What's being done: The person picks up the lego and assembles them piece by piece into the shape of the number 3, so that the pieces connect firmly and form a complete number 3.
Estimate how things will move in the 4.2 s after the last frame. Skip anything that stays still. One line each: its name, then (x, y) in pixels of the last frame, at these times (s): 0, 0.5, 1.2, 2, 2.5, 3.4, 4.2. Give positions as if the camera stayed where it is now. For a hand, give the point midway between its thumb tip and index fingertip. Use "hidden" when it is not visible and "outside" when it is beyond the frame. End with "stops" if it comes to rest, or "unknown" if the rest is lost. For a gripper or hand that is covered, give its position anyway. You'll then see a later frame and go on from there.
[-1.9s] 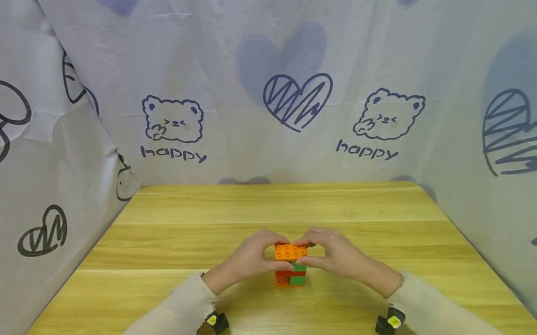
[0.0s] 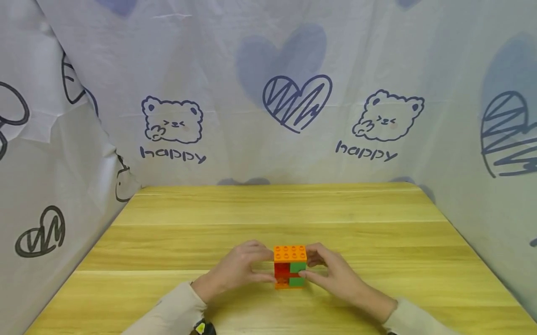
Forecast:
orange flat lego brick: (290, 253) (290, 254) (289, 241) (288, 227) stops
green, red and orange lego assembly: (290, 275) (290, 275) (290, 267) (290, 255) (290, 251) stops
left hand: (275, 266) (278, 266) (279, 259) (280, 246) stops
right hand: (296, 258) (296, 259) (295, 251) (295, 239) stops

